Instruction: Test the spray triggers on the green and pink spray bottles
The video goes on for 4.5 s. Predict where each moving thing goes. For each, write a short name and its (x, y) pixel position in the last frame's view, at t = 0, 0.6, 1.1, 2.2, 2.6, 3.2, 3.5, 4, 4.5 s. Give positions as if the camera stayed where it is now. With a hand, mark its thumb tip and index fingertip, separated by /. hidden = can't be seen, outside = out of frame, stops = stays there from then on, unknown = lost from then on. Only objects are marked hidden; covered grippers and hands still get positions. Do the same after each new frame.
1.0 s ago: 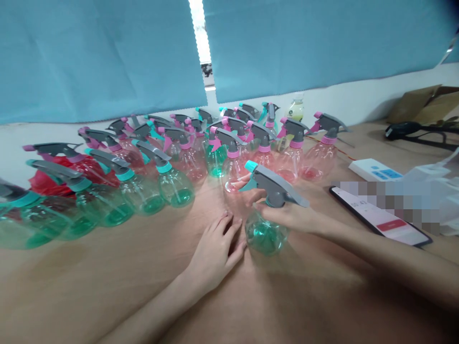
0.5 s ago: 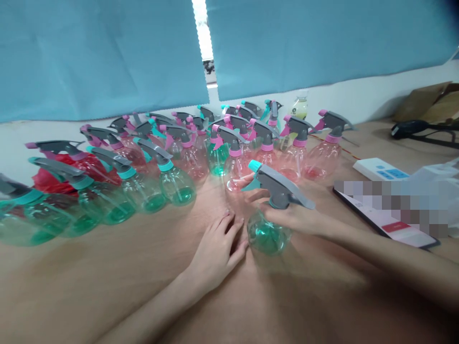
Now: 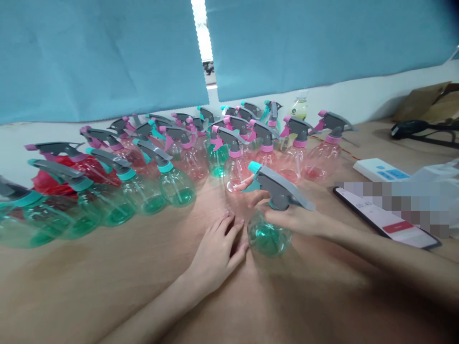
right hand: (260, 211)/(244, 190) (262, 209)/(255, 206) (260, 208)/(261, 204) (261, 208)/(252, 202) (262, 207)/(246, 195) (261, 208)/(255, 203) (263, 208)/(254, 200) (265, 208)/(261, 201) (264, 208)/(241, 188)

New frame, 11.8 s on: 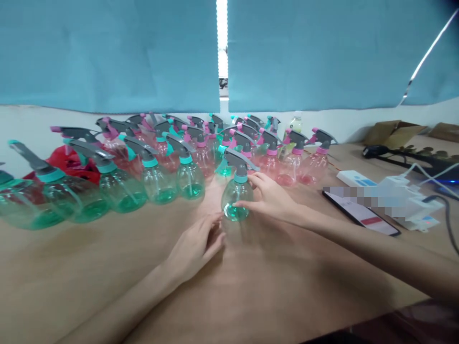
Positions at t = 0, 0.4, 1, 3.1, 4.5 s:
green spray bottle: (237, 189) (222, 175) (219, 167) stops
pink spray bottle: (247, 158) (247, 158) (247, 158) (294, 209) (301, 197)
left hand: (222, 234)/(225, 218) (214, 238)/(217, 215) (212, 239)/(217, 217) (290, 237)/(279, 206) (251, 235)/(248, 212)
right hand: (236, 206)/(241, 183) (220, 187)/(228, 165) (227, 179)/(230, 164) (287, 214)/(283, 196) (293, 193)/(298, 190)

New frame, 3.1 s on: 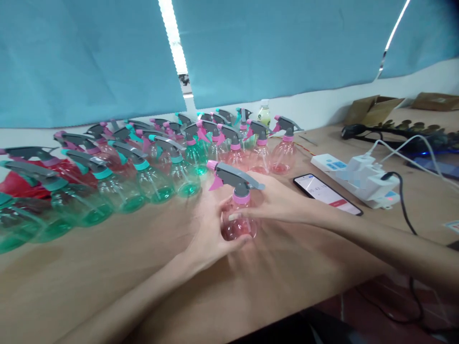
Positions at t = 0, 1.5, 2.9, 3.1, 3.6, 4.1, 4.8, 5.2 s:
pink spray bottle: (239, 210) (249, 198) (241, 189) stops
left hand: (249, 236)/(240, 205) (219, 236)/(218, 213) (217, 234)/(219, 214) unknown
right hand: (232, 216)/(233, 196) (246, 192)/(250, 188) (237, 186)/(230, 182) (236, 185)/(231, 181) (235, 184)/(235, 180) (236, 185)/(240, 182) (236, 184)/(234, 185) (235, 183)/(239, 185)

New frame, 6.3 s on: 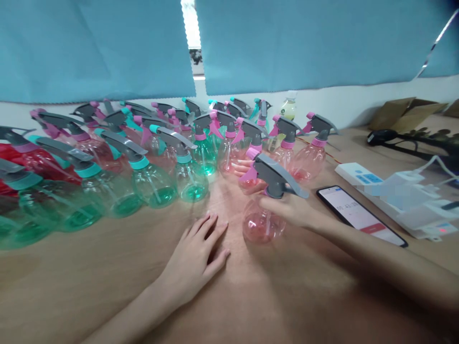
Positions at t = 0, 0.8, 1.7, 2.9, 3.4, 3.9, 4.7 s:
right hand: (259, 199)/(244, 187) (258, 198)/(244, 186) (260, 199)/(248, 192) (264, 199)/(262, 198) unknown

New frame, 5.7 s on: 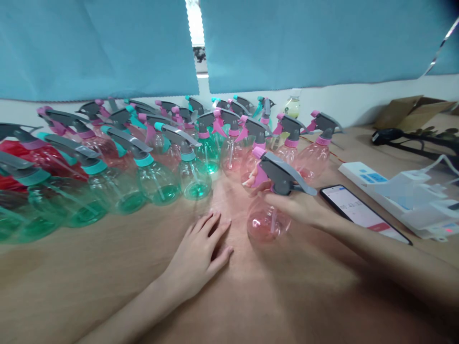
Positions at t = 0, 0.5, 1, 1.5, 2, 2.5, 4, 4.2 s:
right hand: (264, 197)/(251, 191) (269, 196)/(262, 189) (261, 191)/(252, 188) (261, 192)/(245, 176) (261, 194)/(254, 187) (262, 192)/(256, 186) (267, 196)/(260, 195) (264, 195)/(243, 177)

